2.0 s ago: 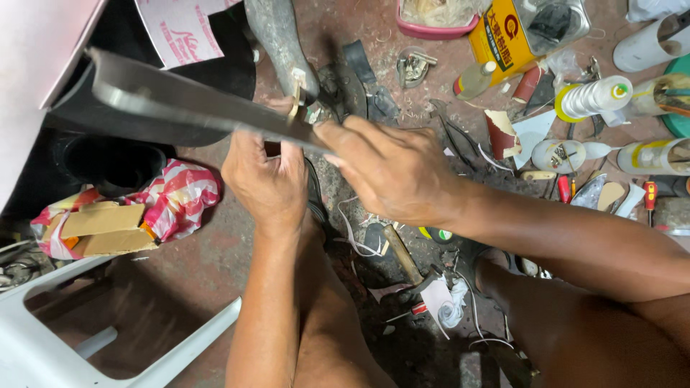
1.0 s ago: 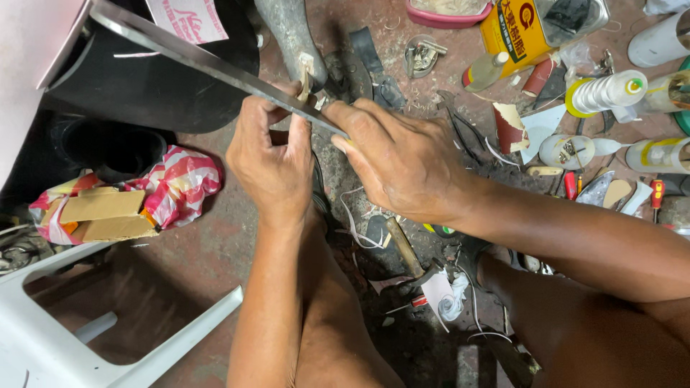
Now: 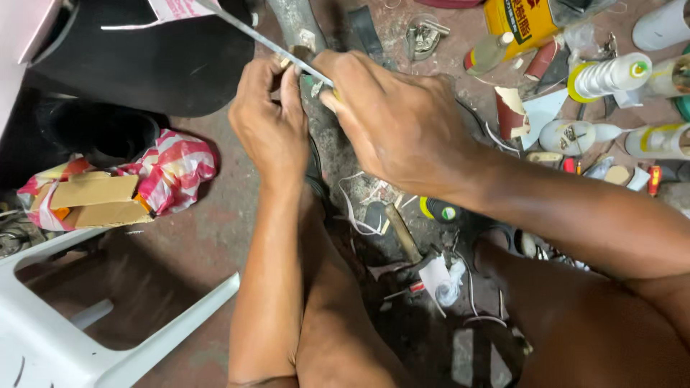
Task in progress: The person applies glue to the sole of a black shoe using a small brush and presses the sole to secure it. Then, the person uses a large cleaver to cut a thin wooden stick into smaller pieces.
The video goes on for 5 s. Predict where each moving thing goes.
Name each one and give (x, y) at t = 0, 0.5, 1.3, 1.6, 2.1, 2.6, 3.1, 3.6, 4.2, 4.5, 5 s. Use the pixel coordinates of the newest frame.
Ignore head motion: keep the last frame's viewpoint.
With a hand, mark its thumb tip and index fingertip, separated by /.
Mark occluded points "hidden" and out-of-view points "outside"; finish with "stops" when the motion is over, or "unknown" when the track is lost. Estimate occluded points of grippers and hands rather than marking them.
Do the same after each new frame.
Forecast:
steel cleaver with yellow handle: (264, 41) (260, 30) (276, 48) (301, 84) (358, 156) (364, 146) (381, 83) (420, 11) outside outside outside
flat wooden stick: (287, 60) (296, 51) (309, 70) (302, 84) (334, 132) (358, 145) (381, 140) (393, 116) (547, 319) outside outside
narrow wooden strip: hidden hidden hidden hidden (341, 164) (416, 110) stops
left hand: (292, 68)/(283, 62) (273, 83)/(263, 76) (293, 80)/(289, 76) (278, 92)/(277, 93) (322, 120)/(318, 124) (326, 123)/(324, 115) (345, 162)/(346, 142) (378, 155)/(390, 167) outside outside outside
right hand: (336, 104)/(328, 70) (344, 95)/(338, 62) (346, 99)/(350, 84) (363, 135)/(365, 118) (379, 179)/(380, 162) (383, 171)/(385, 172) (412, 122)/(404, 124) (439, 59)/(439, 48) outside outside outside

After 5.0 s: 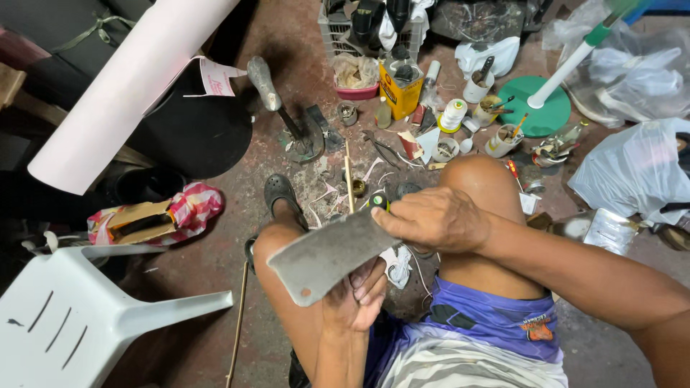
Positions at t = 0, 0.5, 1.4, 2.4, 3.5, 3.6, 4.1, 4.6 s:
steel cleaver with yellow handle: (329, 253) (346, 247) (453, 116) (277, 95) (263, 97) (264, 94) (270, 94) (266, 99)
flat wooden stick: (349, 189) (368, 193) (346, 211) (262, 110) (251, 104) (251, 103) (250, 109) (251, 116)
left hand: (337, 258)/(363, 256) (367, 264)/(368, 261) (335, 250)/(330, 226) (249, 114)/(249, 121) (249, 95)/(247, 99) (245, 97)/(245, 105) (251, 105)/(252, 105) (251, 108)/(253, 108)
right hand: (403, 219)/(379, 205) (426, 243)/(401, 213) (451, 129)/(451, 117) (296, 112)/(300, 106) (286, 116)/(292, 110) (285, 117)/(290, 109) (281, 109)/(283, 102) (281, 115)/(286, 109)

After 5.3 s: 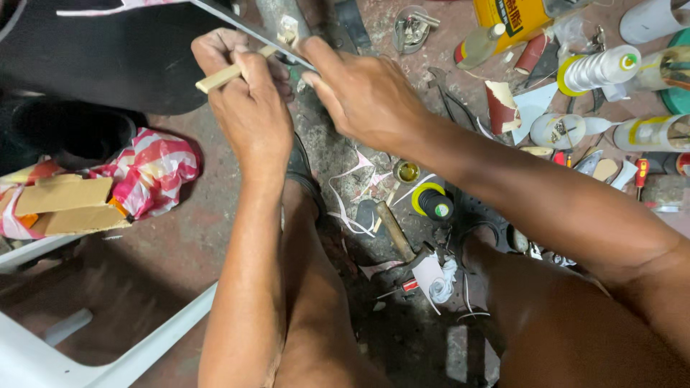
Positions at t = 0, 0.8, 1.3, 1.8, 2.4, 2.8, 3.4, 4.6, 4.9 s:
steel cleaver with yellow handle: (253, 34) (246, 44) (263, 39) (256, 36) (236, 28) (221, 31) (274, 33) (256, 31) (268, 32)
flat wooden stick: (235, 70) (237, 85) (243, 83) (239, 82) (235, 81) (233, 79) (238, 73) (239, 83) (239, 81)
left hand: (240, 46)/(244, 46) (243, 52)/(247, 56) (264, 52)/(281, 71) (254, 55)/(276, 66) (247, 49)/(269, 54) (247, 51)/(264, 63) (253, 48)/(271, 57) (252, 51)/(272, 56) (252, 55)/(270, 56)
right hand: (309, 77)/(314, 56) (321, 83)/(329, 67) (321, 85)/(320, 59) (319, 89)/(320, 66) (309, 86)/(312, 64) (310, 94)/(313, 71) (320, 85)/(324, 61) (311, 85)/(318, 64) (312, 85)/(322, 66)

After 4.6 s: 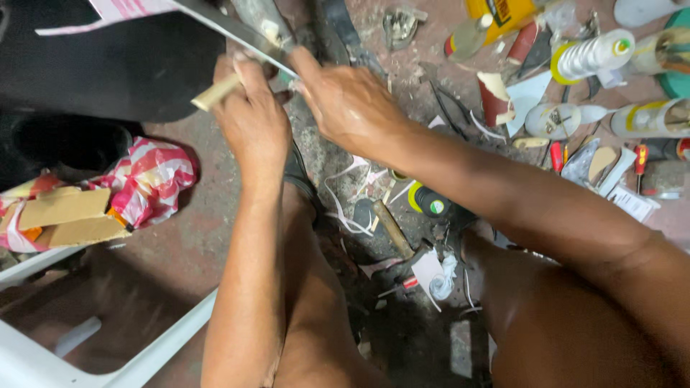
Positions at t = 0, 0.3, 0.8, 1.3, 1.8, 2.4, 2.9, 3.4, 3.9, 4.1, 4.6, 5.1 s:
steel cleaver with yellow handle: (237, 34) (249, 34) (281, 30) (340, 58) hidden outside (351, 311) outside (356, 349) (354, 325) outside (350, 383)
flat wooden stick: (226, 86) (227, 84) (223, 86) (241, 217) outside (398, 313) (398, 285) outside (374, 224) (373, 266) outside (385, 261)
left hand: (237, 54)/(258, 57) (237, 58)/(256, 58) (230, 67)/(255, 59) (233, 205)/(276, 185) outside outside/(419, 381) (425, 362)/(416, 355) outside (407, 315)/(398, 311) (404, 351)/(399, 355) outside (418, 348)/(411, 344)
right hand: (296, 84)/(302, 63) (297, 84)/(305, 65) (303, 74)/(313, 63) (356, 153)/(338, 89) outside (513, 381)/(493, 377) (477, 312)/(496, 306) (617, 70)/(586, 86) (472, 331)/(484, 325) (467, 306)/(485, 303) (647, 177)/(633, 170) (464, 350)/(477, 359)

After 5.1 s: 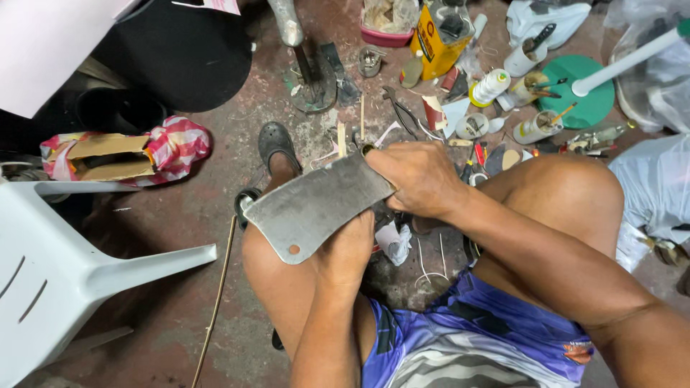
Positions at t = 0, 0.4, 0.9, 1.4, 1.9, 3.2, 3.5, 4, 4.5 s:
steel cleaver with yellow handle: (320, 205) (327, 190) (397, 117) (325, 182) (336, 159) (304, 192) (355, 94) (344, 106) (318, 176)
flat wooden stick: (342, 141) (344, 138) (332, 158) (344, 137) (333, 129) (334, 145) (329, 152) (341, 159) (334, 139)
left hand: (359, 203)/(356, 204) (361, 190)/(357, 192) (338, 176)/(341, 176) (356, 188)/(352, 184) (333, 174)/(336, 171) (339, 184)/(340, 196) (330, 182)/(342, 188) (336, 180)/(354, 193) (341, 197)/(344, 196)
right hand: (381, 188)/(381, 165) (380, 181)/(386, 161) (407, 125)/(404, 123) (381, 172)/(386, 156) (390, 158)/(391, 139) (380, 172)/(377, 161) (396, 140)/(401, 137) (395, 137)/(394, 130) (382, 175)/(383, 158)

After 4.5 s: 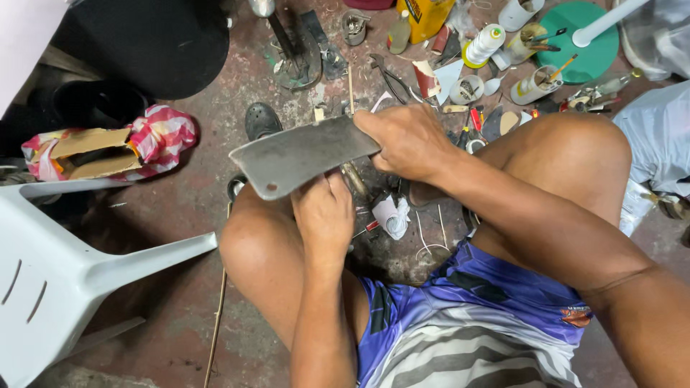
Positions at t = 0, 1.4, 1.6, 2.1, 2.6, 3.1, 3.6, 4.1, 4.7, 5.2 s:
steel cleaver with yellow handle: (305, 154) (373, 43) (339, 40) (307, 62) (321, 71) (375, 61) (425, 37) (370, 42) (317, 130) (340, 50)
flat wooden stick: (319, 115) (357, 140) (356, 138) (348, 159) (352, 184) (358, 173) (370, 142) (341, 144) (340, 164) (369, 144)
thin wood sliver: hidden hidden hidden hidden (341, 155) (332, 166) (270, 139) (302, 120) stops
left hand: (331, 175)/(334, 174) (356, 155)/(356, 154) (359, 157)/(363, 150) (338, 148)/(343, 152) (333, 146)/(343, 148) (300, 153)/(313, 153) (270, 146)/(269, 134) (333, 154)/(355, 164) (333, 167)/(343, 178) (370, 162)/(369, 157)
right hand: (371, 149)/(371, 131) (367, 118)/(366, 115) (366, 119)/(368, 123) (353, 138)/(361, 144) (354, 137)/(357, 142) (365, 112)/(366, 112) (399, 76)/(398, 74) (378, 93)/(374, 100) (387, 128)/(387, 113) (368, 114)/(377, 120)

